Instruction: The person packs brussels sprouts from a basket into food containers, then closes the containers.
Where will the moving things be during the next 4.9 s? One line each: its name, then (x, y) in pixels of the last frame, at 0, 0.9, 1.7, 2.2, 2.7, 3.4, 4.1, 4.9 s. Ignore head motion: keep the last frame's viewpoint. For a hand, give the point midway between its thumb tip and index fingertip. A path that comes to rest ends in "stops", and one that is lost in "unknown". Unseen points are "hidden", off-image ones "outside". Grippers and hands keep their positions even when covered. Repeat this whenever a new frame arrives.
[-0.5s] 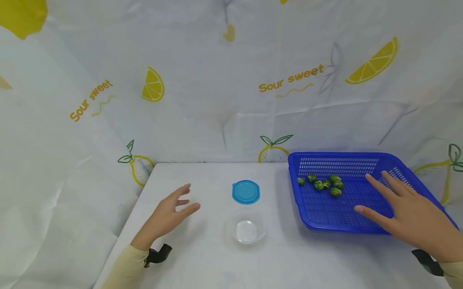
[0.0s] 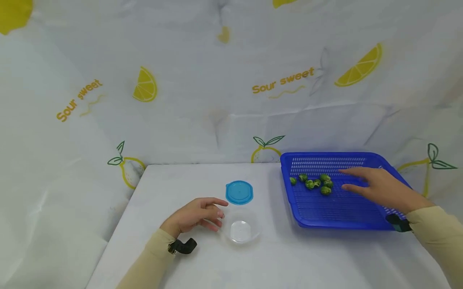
green brussels sprout: (328, 184) (328, 184) (328, 184) (330, 181) (314, 179) (254, 193) (233, 217) (232, 231)
right hand: (347, 180) (337, 181) (333, 184) (336, 181) (318, 179) (260, 193) (238, 218) (236, 221)

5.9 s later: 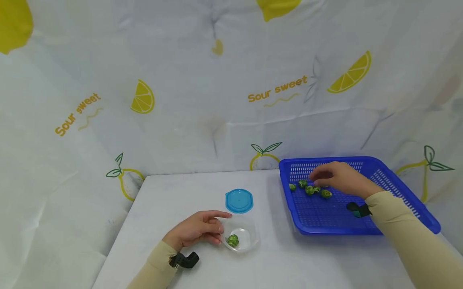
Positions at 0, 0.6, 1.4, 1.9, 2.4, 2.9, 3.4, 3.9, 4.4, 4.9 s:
green brussels sprout: (323, 183) (323, 183) (323, 182) (322, 183) (323, 182) (326, 182) (297, 182) (259, 194) (239, 217) (235, 223)
right hand: (317, 183) (331, 179) (332, 183) (331, 184) (332, 184) (331, 183) (303, 185) (265, 196) (243, 218) (241, 225)

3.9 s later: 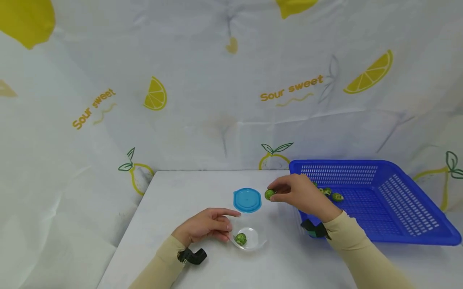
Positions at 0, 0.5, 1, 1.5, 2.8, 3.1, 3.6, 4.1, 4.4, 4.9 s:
green brussels sprout: (269, 194) (247, 216) (243, 222) (241, 226) stops
right hand: (275, 196) (251, 218) (249, 225) (246, 228) (311, 198) (333, 194) (344, 196) stops

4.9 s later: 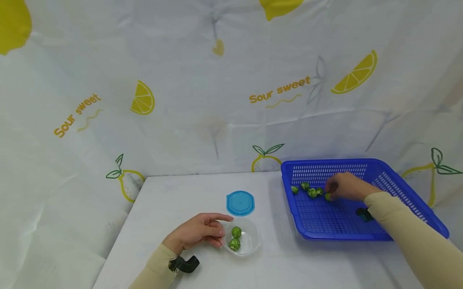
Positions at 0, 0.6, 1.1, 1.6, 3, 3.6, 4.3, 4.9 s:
green brussels sprout: (328, 196) (324, 195) (304, 191) (258, 207) (242, 237) (242, 240) (247, 247) (247, 247)
right hand: (335, 198) (329, 197) (306, 194) (263, 209) (245, 240) (246, 244) (247, 235) (289, 198)

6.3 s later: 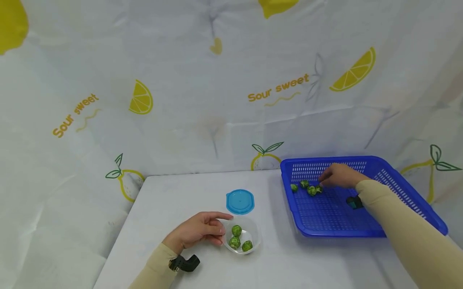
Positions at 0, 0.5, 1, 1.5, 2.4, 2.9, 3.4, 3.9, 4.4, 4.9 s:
small green brussels sprout: (318, 189) (318, 190) (319, 190) (322, 184) (272, 190) (247, 215) (243, 227) (242, 232) (239, 236) (240, 237)
right hand: (326, 185) (323, 187) (324, 189) (325, 183) (276, 191) (251, 216) (247, 229) (246, 235) (244, 234) (248, 227)

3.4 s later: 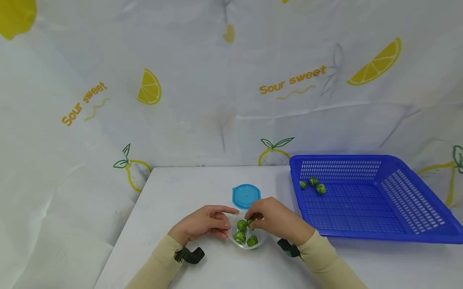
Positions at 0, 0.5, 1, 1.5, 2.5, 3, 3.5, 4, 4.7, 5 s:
small green brussels sprout: (250, 223) (249, 228) (246, 232) stops
green brussels sprout: (320, 189) (320, 189) (320, 189) (320, 189) (320, 189) (320, 189) (320, 189) (320, 189) (322, 184) (315, 180)
right hand: (254, 226) (253, 232) (251, 231) (255, 224) (324, 188) (326, 190) (325, 191) (325, 191) (327, 186) (320, 182)

